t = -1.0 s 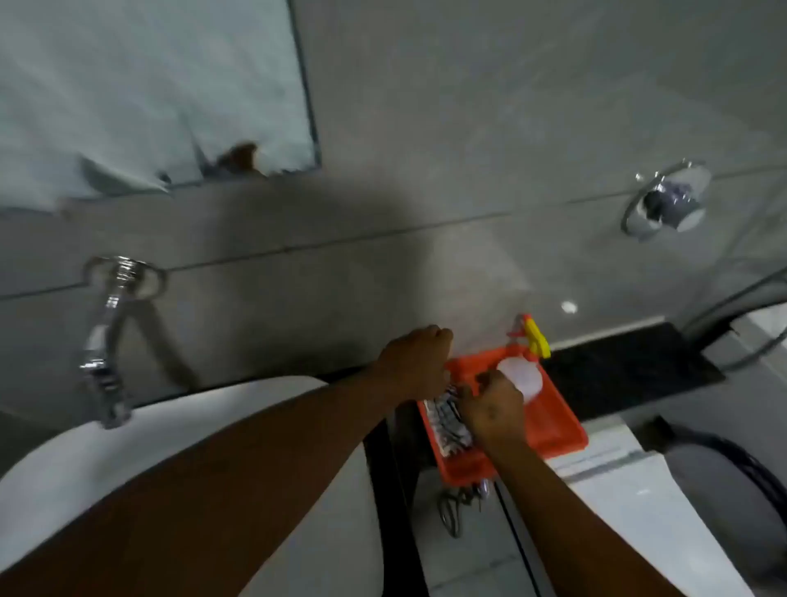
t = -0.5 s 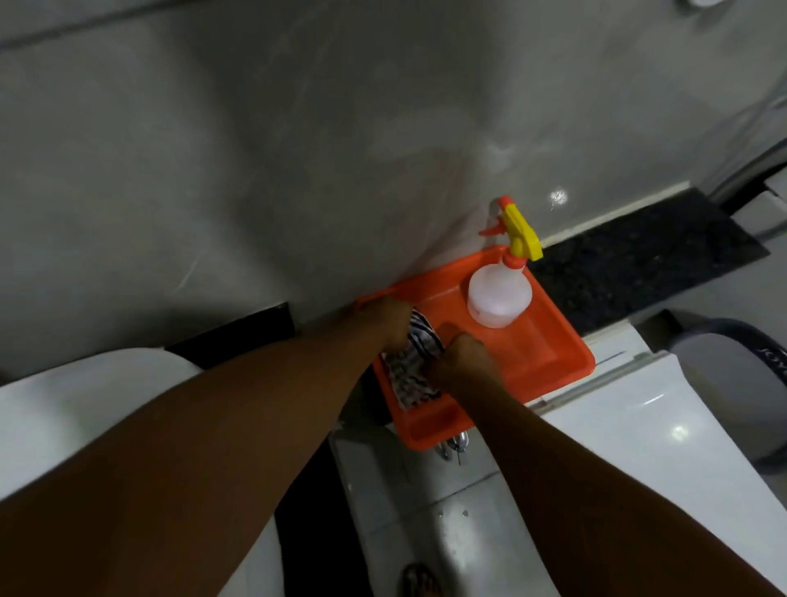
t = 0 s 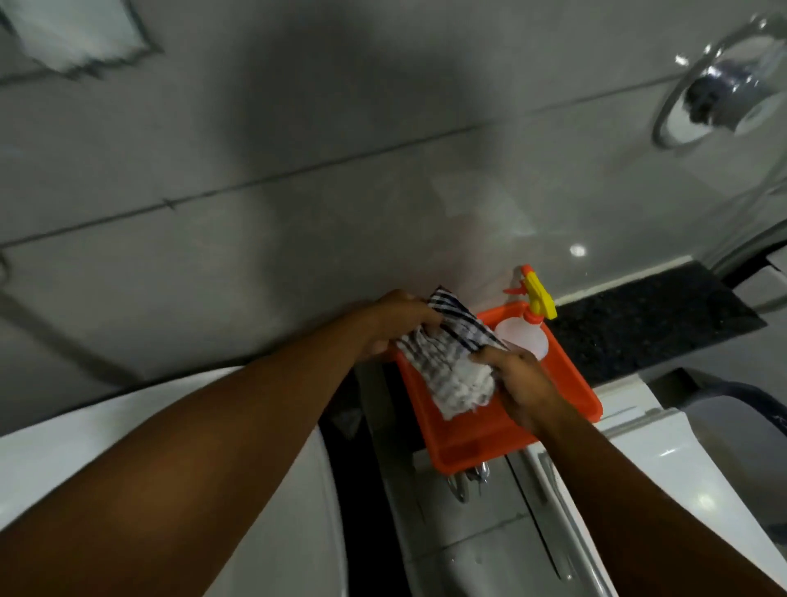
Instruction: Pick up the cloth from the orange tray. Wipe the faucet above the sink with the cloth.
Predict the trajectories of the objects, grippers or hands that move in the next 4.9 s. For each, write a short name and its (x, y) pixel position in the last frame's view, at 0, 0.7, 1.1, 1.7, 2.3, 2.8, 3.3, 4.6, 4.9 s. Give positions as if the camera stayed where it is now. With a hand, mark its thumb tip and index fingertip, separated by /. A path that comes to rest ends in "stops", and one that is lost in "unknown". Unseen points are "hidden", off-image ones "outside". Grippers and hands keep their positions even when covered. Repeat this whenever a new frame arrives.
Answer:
black and white striped cloth: (450, 354) outside outside outside (0, 304) outside outside outside outside
left hand: (434, 330)/(434, 335) outside outside outside outside outside outside outside outside
right hand: (468, 362)/(461, 352) outside outside (117, 222)/(66, 129) (117, 227)/(41, 124) (120, 235)/(59, 130) (118, 237)/(75, 135) (125, 239)/(64, 137) (126, 240)/(63, 133)

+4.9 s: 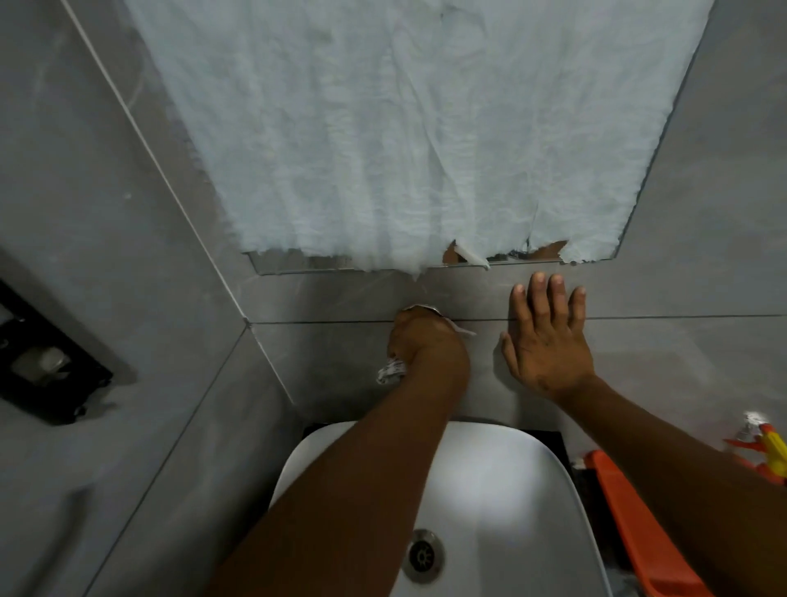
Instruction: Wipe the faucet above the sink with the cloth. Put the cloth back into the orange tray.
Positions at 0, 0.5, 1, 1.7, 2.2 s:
black and white striped cloth: (401, 359) (443, 396) (431, 457) (633, 509) (658, 529)
left hand: (433, 327)/(431, 322) (430, 372)/(422, 373) (412, 446)/(445, 434) (618, 476)/(618, 468) (654, 505)/(641, 496)
right hand: (504, 332)/(524, 280) (510, 333)/(523, 284) (457, 401)/(457, 436) (660, 537)/(652, 519) (683, 550)/(681, 551)

